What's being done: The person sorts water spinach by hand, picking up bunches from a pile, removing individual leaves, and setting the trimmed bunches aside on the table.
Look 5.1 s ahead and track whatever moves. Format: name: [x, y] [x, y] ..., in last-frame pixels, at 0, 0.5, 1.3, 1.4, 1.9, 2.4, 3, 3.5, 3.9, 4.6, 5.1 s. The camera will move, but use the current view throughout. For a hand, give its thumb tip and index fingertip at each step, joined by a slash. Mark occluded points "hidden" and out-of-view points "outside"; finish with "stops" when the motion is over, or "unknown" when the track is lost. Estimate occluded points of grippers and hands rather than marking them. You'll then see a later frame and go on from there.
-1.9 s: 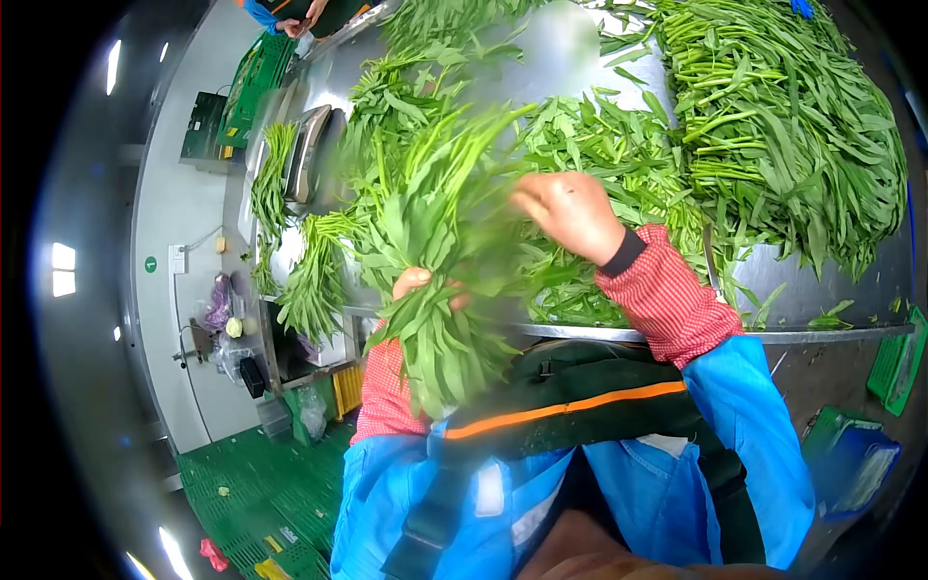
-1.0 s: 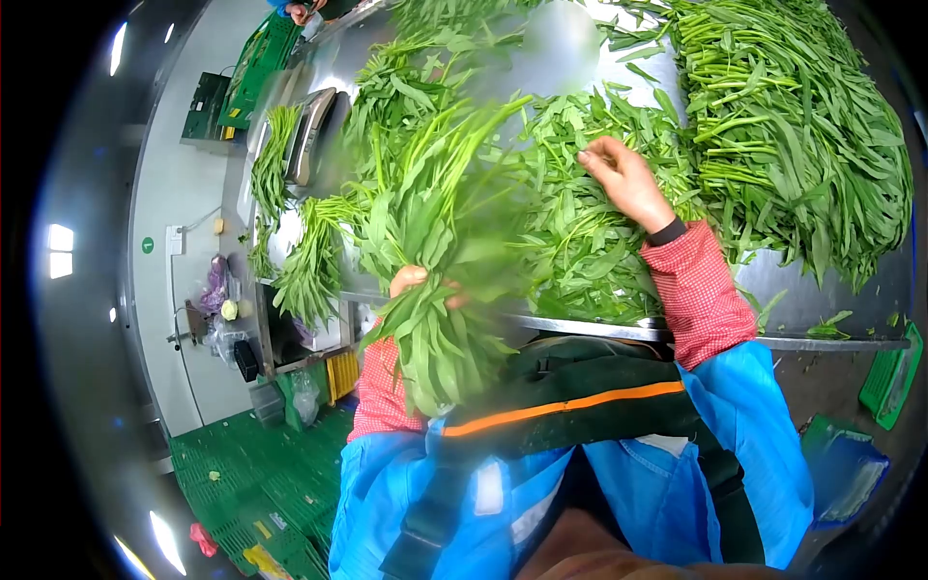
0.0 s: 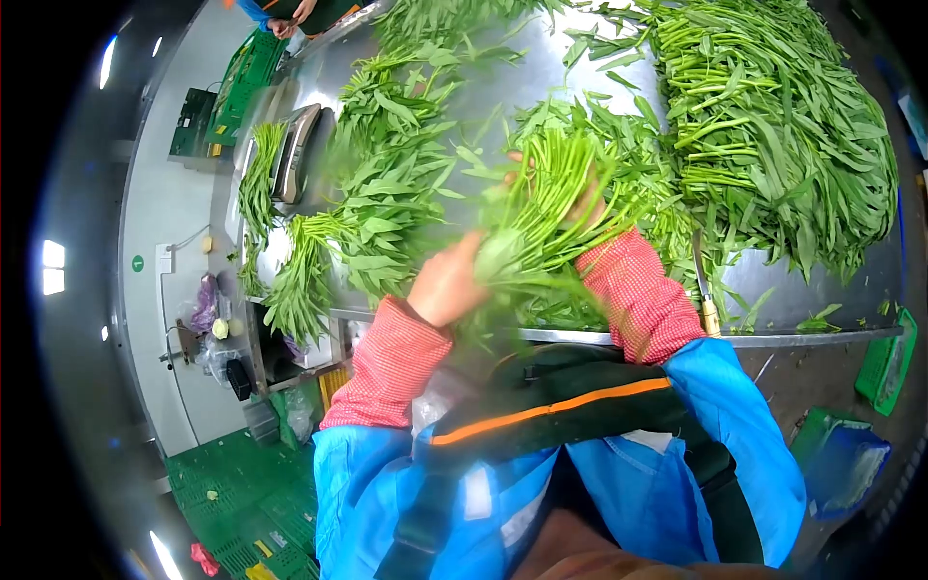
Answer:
bunch of water spinach: [534, 225] [558, 220] [525, 207] [520, 195] [572, 62] [492, 181] [493, 210] [502, 215] [519, 216] [529, 208] [533, 189]
left hand: [487, 287]/[486, 234] [514, 301]/[508, 207] [544, 233]/[518, 204] [546, 244]/[521, 215] [478, 292]/[461, 223] [531, 216]/[519, 152] [507, 251]/[514, 224] [512, 262]/[519, 240] [517, 271]/[528, 245] [515, 266]/[512, 237] [513, 252]/[508, 221]
right hand: [587, 137]/[519, 144] [600, 140]/[560, 145] [525, 184]/[510, 155] [505, 201]/[501, 152] [545, 23]/outside [441, 102]/[436, 87] [503, 149]/[497, 112] [542, 146]/[536, 112] [599, 101]/[600, 101] [613, 120]/[615, 121] [558, 204]/[569, 191]

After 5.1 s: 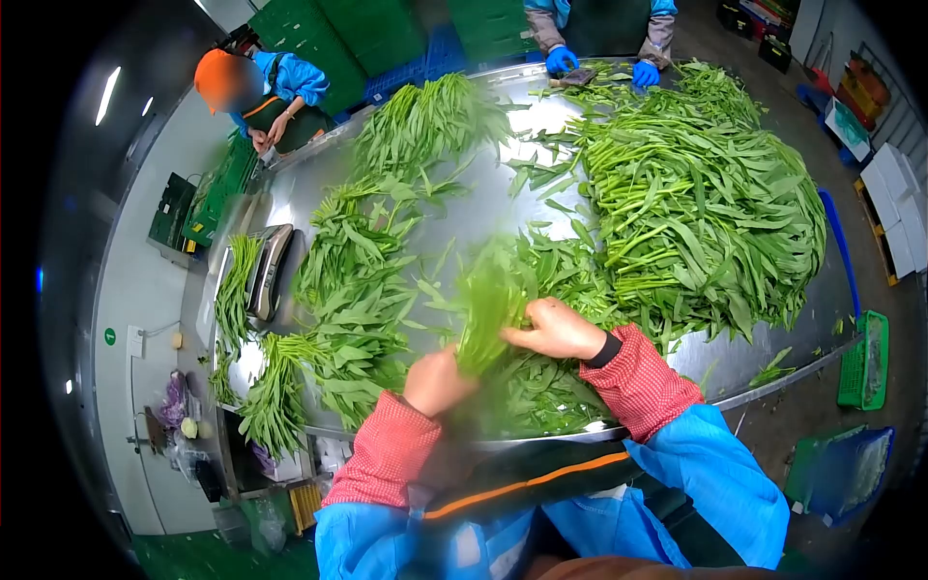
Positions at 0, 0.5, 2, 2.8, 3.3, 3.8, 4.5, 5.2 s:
bunch of water spinach: [486, 322] [481, 338] [418, 382] [471, 351] [424, 377] [368, 386] [280, 289] [312, 290]
left hand: [473, 377]/[467, 350] [477, 379]/[472, 356] [441, 385]/[444, 366] [493, 383]/[499, 356] [426, 384]/[431, 357] [361, 415]/[366, 381] [261, 276]/[236, 264] [302, 249]/[285, 241]
right hand: [507, 333]/[515, 320] [547, 252]/[548, 257] [597, 357]/[602, 346] [530, 342]/[532, 331] [565, 265]/[558, 259] [521, 271]/[527, 287] [426, 340]/[432, 349] [429, 332]/[437, 333]

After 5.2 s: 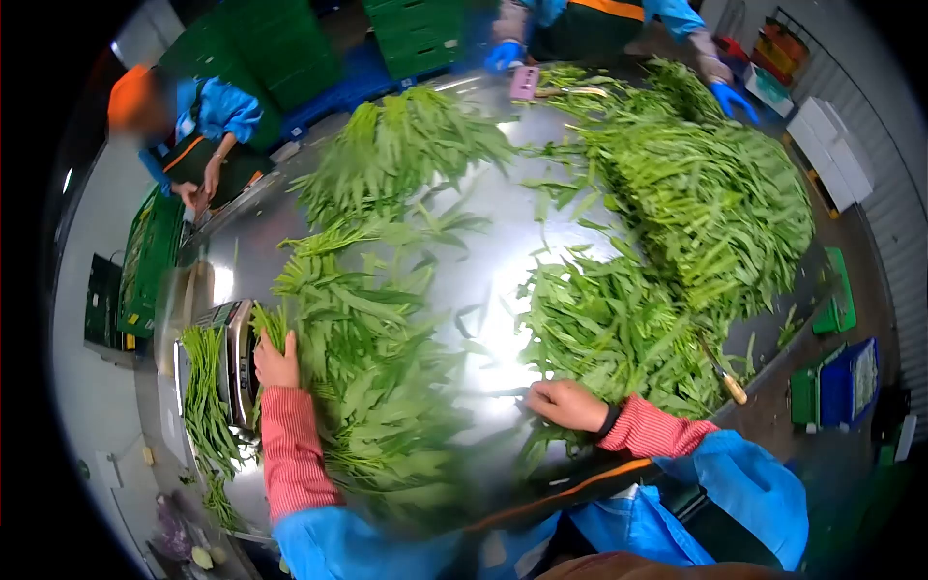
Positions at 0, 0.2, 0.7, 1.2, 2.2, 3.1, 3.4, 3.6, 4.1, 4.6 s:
bunch of water spinach: hidden hidden hidden hidden [720, 190] [737, 171] [751, 171] [745, 182] [787, 156] [781, 279]
left hand: [291, 335]/[262, 327] [390, 387]/[366, 359] [632, 437]/[622, 413] [684, 416]/[675, 395] [675, 391]/[666, 371] [732, 367]/[720, 336] [753, 222]/[717, 213] [759, 190]/[746, 181] [752, 258]/[722, 215] [810, 276]/[791, 234]
right hand: [530, 402]/[534, 400] [557, 403]/[560, 398] [707, 324]/[713, 294] [741, 229]/[741, 215] [700, 218]/[699, 177] [746, 178]/[737, 152] [761, 181]/[752, 152] [755, 214]/[752, 157] [796, 155]/[804, 120] [778, 299]/[803, 240]

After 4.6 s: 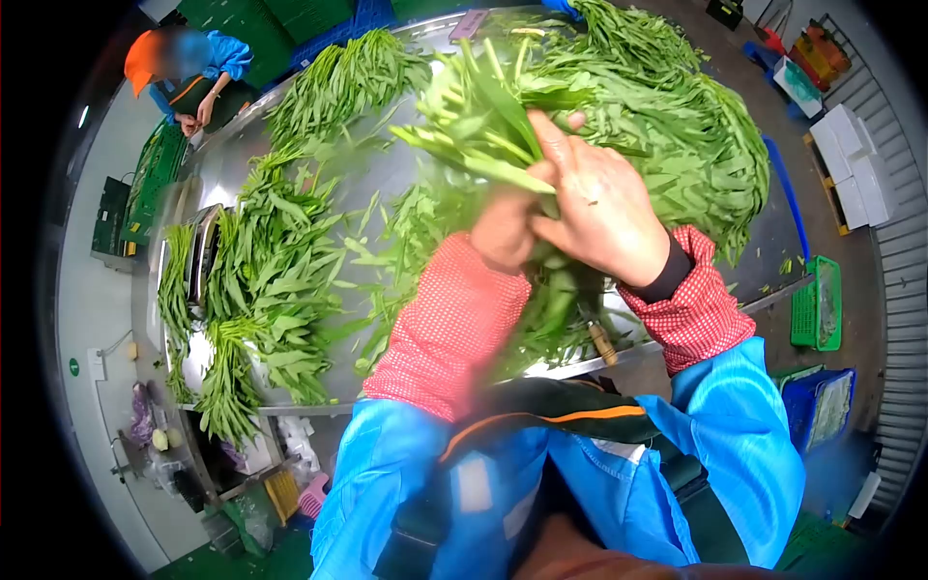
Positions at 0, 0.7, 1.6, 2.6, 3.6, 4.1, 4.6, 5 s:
bunch of water spinach: [510, 167] [392, 259] [299, 308] [324, 296] [415, 272] [411, 274] [408, 277] [346, 267]
wooden-handled knife: [594, 328] [594, 328] hidden hidden [584, 300] [485, 262] [550, 302] [574, 302]
left hand: [560, 165]/[562, 121] [447, 259]/[436, 240] [257, 287]/[268, 259] [326, 286]/[338, 249] [469, 282]/[445, 263] [468, 282]/[448, 268] [461, 283]/[444, 278] [263, 218]/[287, 211]
right hand: [539, 202]/[540, 116] [580, 322]/[591, 311] [386, 231]/[383, 258] [396, 259]/[401, 250] [591, 312]/[592, 299] [503, 278]/[506, 276] [559, 310]/[562, 314] [491, 295]/[507, 220]

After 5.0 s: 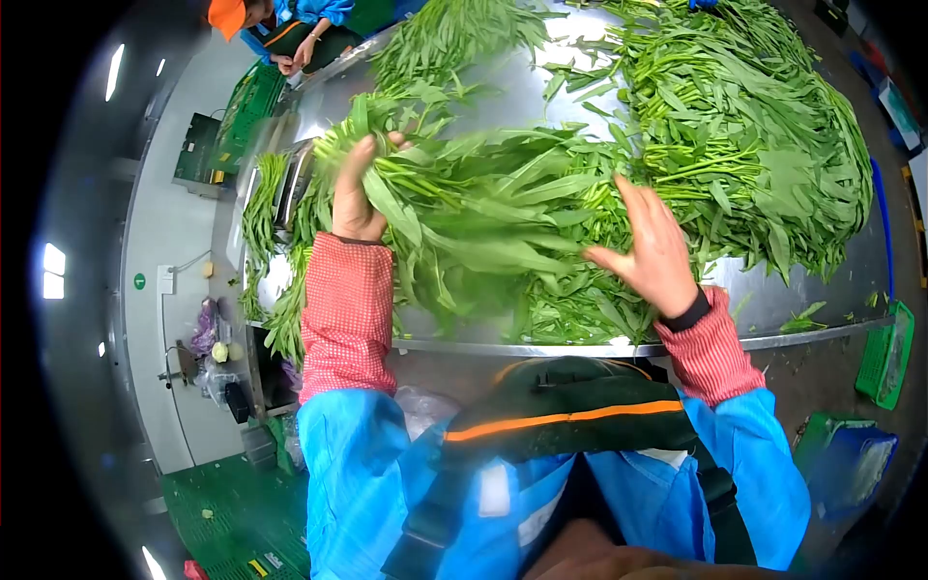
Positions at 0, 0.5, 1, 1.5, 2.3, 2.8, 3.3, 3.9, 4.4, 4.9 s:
bunch of water spinach: [450, 196] [473, 198] [521, 201] [505, 220] [487, 226] [483, 216] [493, 210] [508, 208] [482, 217] [466, 241]
wooden-handled knife: [676, 283] [709, 292] stops
left hand: [366, 136]/[393, 134] [425, 146]/[454, 127] [550, 263]/[498, 203] [448, 242]/[452, 193] [418, 255]/[426, 212] [412, 241]/[423, 203] [414, 240]/[428, 202] [414, 237]/[430, 198] [418, 231]/[435, 198] [405, 258]/[416, 227]
right hand: [595, 251]/[623, 175] [477, 227]/[474, 172] [517, 219]/[504, 205] [597, 225]/[603, 202] [585, 194]/[582, 188] [584, 166]/[574, 181] [588, 168]/[571, 168] [535, 186]/[538, 200] [538, 193]/[537, 170] [586, 188]/[580, 180]

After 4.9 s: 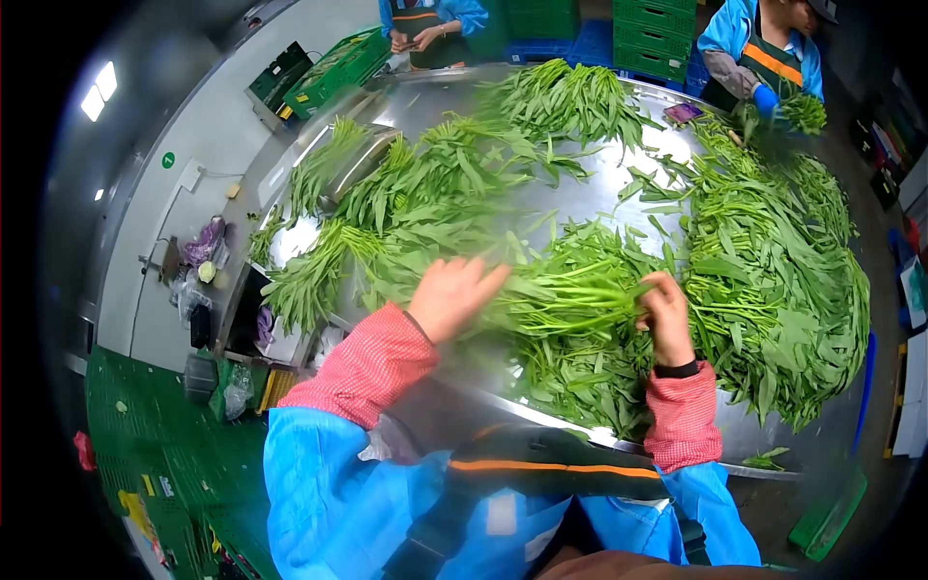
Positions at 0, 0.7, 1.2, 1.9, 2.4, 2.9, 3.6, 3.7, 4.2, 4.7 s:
bunch of water spinach: [536, 297] [545, 334] [551, 335] [527, 332] [501, 335] [498, 305] [517, 312] [516, 309] [486, 275] [499, 292]
left hand: [476, 287]/[499, 266] [488, 302]/[524, 290] [493, 312]/[521, 291] [465, 333]/[483, 298] [456, 341]/[460, 313] [446, 319]/[449, 288] [450, 326]/[466, 293] [449, 322]/[463, 290] [463, 303]/[463, 276] [468, 317]/[479, 284]
right hand: [644, 294]/[642, 286] [602, 324]/[589, 306] [613, 326]/[609, 320] [572, 347]/[566, 336] [627, 306]/[622, 317] [557, 330]/[562, 301] [542, 322]/[551, 344] [567, 316]/[569, 335] [618, 305]/[628, 312] [609, 313]/[614, 311]

